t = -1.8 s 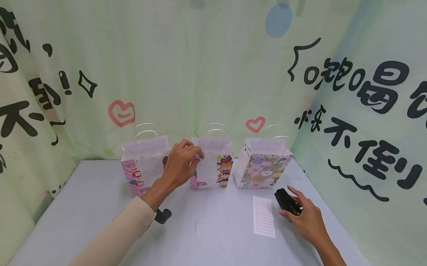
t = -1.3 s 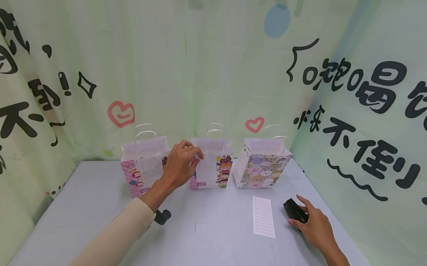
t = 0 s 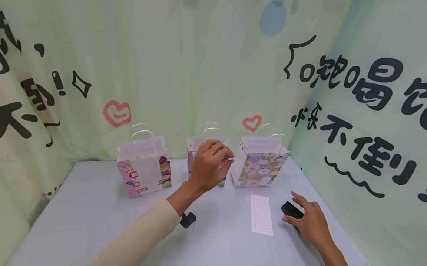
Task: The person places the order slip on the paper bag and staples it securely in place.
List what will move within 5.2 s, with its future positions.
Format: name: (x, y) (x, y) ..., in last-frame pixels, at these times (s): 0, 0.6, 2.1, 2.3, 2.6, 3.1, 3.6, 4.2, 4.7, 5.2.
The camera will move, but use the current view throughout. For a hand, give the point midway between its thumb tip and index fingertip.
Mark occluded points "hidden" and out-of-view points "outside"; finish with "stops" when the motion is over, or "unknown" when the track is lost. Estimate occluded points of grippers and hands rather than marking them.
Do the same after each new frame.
black stapler: (293, 213) (303, 216) stops
white paper order slip: (262, 214) (262, 214) (261, 214) (262, 213) (262, 213) (262, 204) (266, 186) (265, 176) (265, 175) (265, 171)
left hand: (238, 158) (263, 161) stops
right hand: (290, 203) (276, 201) (265, 207) (266, 207) (267, 207) (266, 200) (270, 184) (269, 172) (272, 172) (287, 184)

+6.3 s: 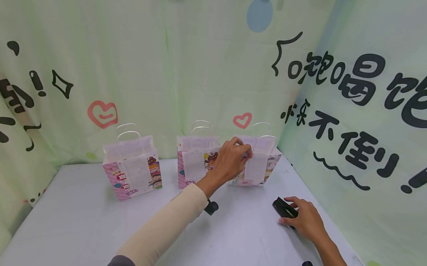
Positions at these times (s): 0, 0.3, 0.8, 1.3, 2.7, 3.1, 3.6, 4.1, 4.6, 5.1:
black stapler: (286, 211) (285, 211) (282, 201) (280, 189) (276, 160) (269, 154) (263, 152) (263, 151) (267, 153) (284, 154)
right hand: (286, 207) (287, 209) (284, 202) (281, 190) (274, 160) (268, 154) (265, 154) (263, 155) (265, 157) (281, 152)

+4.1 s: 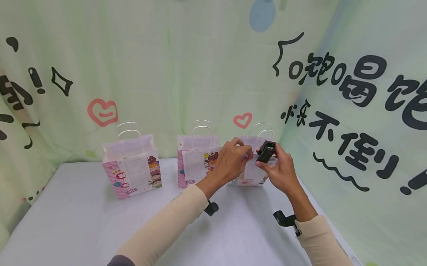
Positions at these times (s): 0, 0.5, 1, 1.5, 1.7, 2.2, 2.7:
black stapler: (266, 151) (269, 153) (285, 154) (291, 171) (290, 180) (286, 196) (282, 207)
right hand: (263, 155) (265, 157) (281, 153) (290, 170) (292, 176) (288, 193) (285, 202)

